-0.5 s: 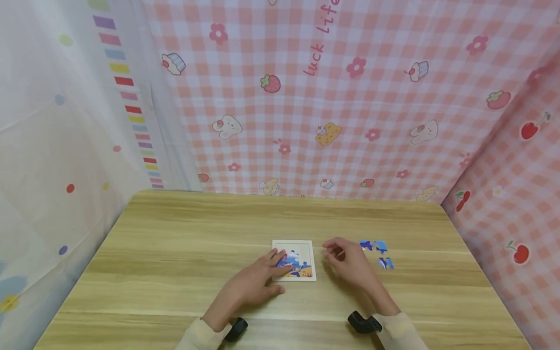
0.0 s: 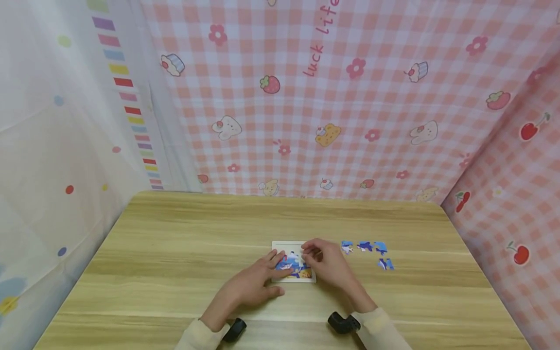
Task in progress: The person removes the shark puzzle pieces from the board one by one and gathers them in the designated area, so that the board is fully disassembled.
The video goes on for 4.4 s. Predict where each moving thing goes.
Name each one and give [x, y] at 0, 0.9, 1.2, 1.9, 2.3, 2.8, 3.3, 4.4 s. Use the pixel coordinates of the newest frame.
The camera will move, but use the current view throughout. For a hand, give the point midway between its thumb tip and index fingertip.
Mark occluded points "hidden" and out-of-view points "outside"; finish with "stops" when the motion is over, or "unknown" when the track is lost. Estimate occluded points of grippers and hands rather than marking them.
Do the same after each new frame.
white and blue shark-belly puzzle piece: [292, 260] [291, 259] [292, 259] [300, 256] [309, 255] [332, 253] [350, 252] [370, 259]
right hand: [300, 250] [294, 255] [295, 254] [301, 252] [310, 250] [331, 246] [350, 247] [367, 253]

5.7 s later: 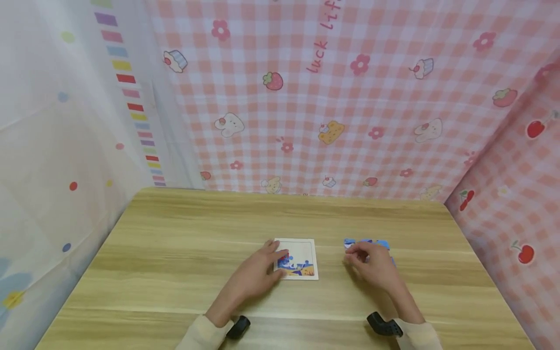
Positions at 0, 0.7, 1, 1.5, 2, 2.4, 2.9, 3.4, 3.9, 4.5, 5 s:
red and blue puzzle piece: [283, 259] [283, 259] [283, 259] [283, 259] [285, 258] [284, 257] [289, 258] [308, 257] [328, 256] [347, 259] [351, 259]
right hand: [342, 252] [301, 253] [292, 254] [288, 253] [287, 254] [287, 253] [292, 252] [309, 251] [329, 250] [346, 253] [351, 253]

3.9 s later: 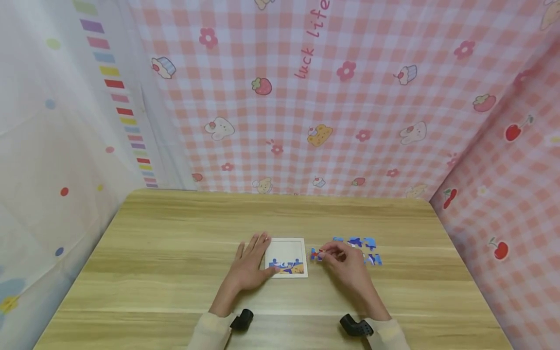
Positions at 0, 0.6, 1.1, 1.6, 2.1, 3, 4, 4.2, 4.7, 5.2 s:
red and blue puzzle piece: [317, 255] [335, 257] [339, 257] stops
right hand: [318, 249] [335, 251] [339, 251] [339, 251] [325, 254] [298, 262] stops

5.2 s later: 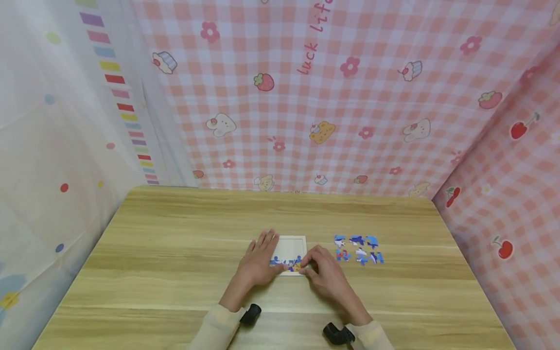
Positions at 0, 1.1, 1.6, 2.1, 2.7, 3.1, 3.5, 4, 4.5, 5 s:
orange and blue corner puzzle piece: [298, 265] [317, 265] [342, 265] [361, 268] [381, 273] stops
right hand: [299, 262] [316, 259] [342, 258] [361, 259] [378, 262] [379, 265] [378, 264] [353, 261] [326, 259] [300, 257]

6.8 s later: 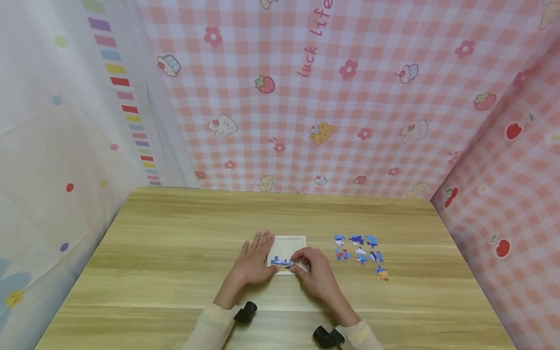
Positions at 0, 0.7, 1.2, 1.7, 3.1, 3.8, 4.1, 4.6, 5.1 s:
dark blue and sand edge puzzle piece: [289, 264] [301, 263] [327, 263] [347, 263] [364, 271] stops
right hand: [290, 260] [305, 260] [330, 259] [349, 259] [361, 264] [333, 258] [319, 256] [296, 255] [281, 258]

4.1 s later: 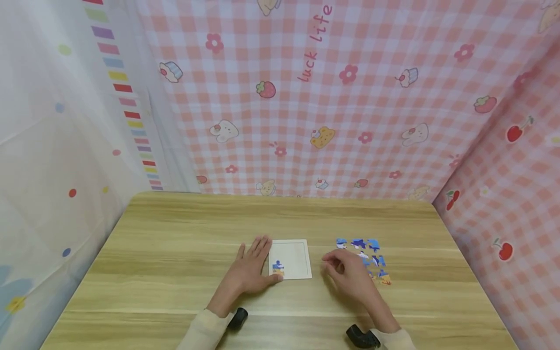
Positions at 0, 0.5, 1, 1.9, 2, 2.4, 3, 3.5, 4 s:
blue and yellow corner puzzle piece: [277, 268] [277, 268] [277, 268] [277, 268] [278, 268] [278, 268] [302, 269] [331, 270] [347, 271]
right hand: [320, 259] [298, 258] [282, 262] [280, 264] [280, 264] [280, 263] [302, 263] [331, 263] [345, 265]

